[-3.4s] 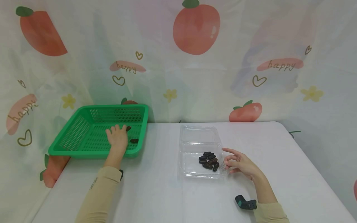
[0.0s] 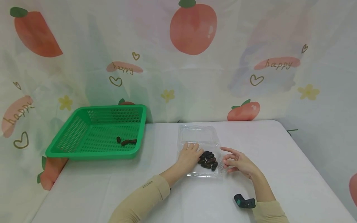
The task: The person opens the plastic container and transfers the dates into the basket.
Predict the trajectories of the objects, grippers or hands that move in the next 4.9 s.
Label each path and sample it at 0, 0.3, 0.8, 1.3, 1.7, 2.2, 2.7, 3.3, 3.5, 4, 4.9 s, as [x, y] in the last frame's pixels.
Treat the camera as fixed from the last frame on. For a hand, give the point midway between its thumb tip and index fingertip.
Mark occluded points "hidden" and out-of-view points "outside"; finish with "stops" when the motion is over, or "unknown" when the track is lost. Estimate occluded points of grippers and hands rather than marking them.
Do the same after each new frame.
dark brown date: [202, 157] [202, 157] [203, 157] [203, 157] [204, 156] [203, 151] [192, 142] [168, 133] [157, 130] [126, 129] [107, 132]
left hand: [207, 155] [208, 156] [207, 157] [207, 156] [208, 155] [205, 151] [196, 143] [172, 135] [160, 133] [131, 131] [113, 132]

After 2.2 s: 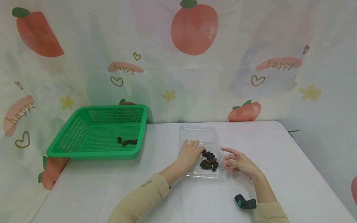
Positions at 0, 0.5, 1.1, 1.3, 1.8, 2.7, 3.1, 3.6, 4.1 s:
dark brown date: [204, 151] [193, 143] [169, 133] [157, 131] [127, 129] [108, 132] [108, 133] [115, 141] [115, 141]
left hand: [206, 151] [197, 144] [173, 135] [161, 133] [132, 132] [114, 132] [113, 133] [113, 133] [126, 127]

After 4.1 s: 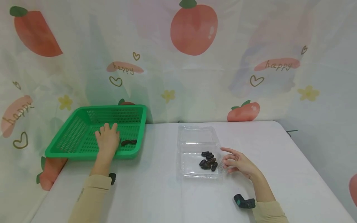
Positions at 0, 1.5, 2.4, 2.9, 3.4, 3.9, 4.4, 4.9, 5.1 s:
dark brown date: [202, 162] [202, 162] [203, 162] [202, 161] [202, 160] [203, 155] [190, 143] [168, 133] [158, 130]
left hand: [125, 127] [197, 149] [209, 159] [209, 159] [208, 159] [209, 154] [193, 144] [172, 134] [163, 131]

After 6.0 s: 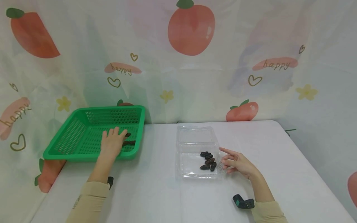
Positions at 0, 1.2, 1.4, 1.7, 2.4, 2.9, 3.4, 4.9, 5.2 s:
dark brown date: [128, 134] [129, 150] stops
left hand: [133, 135] [134, 138] [136, 136] [141, 131] [166, 136] [185, 146] [202, 157] [211, 165] [211, 165]

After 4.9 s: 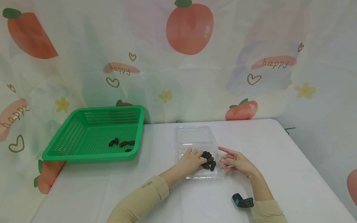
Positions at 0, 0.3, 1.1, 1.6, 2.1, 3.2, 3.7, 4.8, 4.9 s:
dark brown date: [205, 166] [205, 165] [204, 163] [197, 156] [179, 140] [127, 130] [117, 137] [116, 146] [116, 146]
left hand: [210, 165] [210, 165] [209, 162] [202, 155] [183, 141] [133, 132] [123, 136] [123, 137] [125, 135]

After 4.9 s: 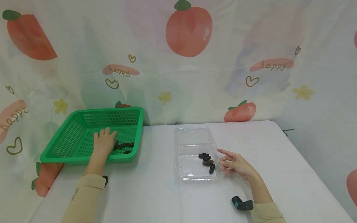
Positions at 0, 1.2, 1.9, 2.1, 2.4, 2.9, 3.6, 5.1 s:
dark brown date: [208, 163] [208, 163] [208, 163] [208, 163] [208, 163] [209, 163] [209, 162] [170, 135]
left hand: [124, 136] [188, 145] [208, 159] [210, 161] [212, 162] [213, 163] [212, 161] [172, 137]

